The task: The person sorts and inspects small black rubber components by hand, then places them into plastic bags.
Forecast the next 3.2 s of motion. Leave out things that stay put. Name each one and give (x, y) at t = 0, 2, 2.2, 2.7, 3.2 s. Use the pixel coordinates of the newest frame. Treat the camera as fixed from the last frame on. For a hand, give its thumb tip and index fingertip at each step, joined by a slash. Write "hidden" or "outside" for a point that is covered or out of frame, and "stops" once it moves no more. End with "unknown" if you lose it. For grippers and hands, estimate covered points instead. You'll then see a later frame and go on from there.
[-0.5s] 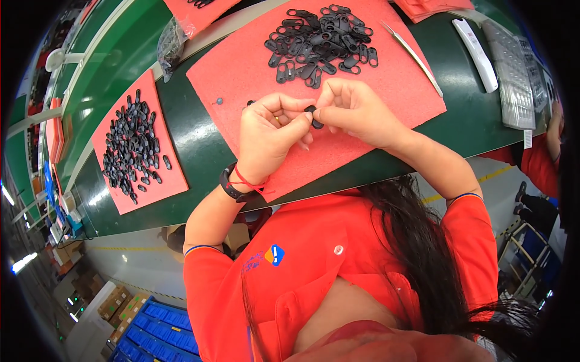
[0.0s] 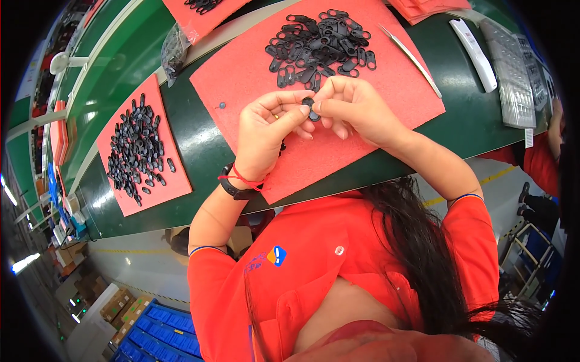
black oval rubber component with round insert: (311, 109) (340, 93) (340, 93) (340, 93) hidden
black oval rubber component: hidden (284, 78) (279, 78) (290, 87) (301, 87)
small black round disc: hidden hidden (302, 126) (303, 119) (304, 110)
left hand: (304, 109)/(309, 94) (282, 81)/(273, 75) (283, 82)/(282, 73) (285, 87)/(285, 77) (289, 94)/(290, 86)
right hand: (317, 103)/(318, 104) (302, 130)/(304, 121) (306, 130)/(309, 121) (317, 120)/(316, 116) (313, 108)/(304, 108)

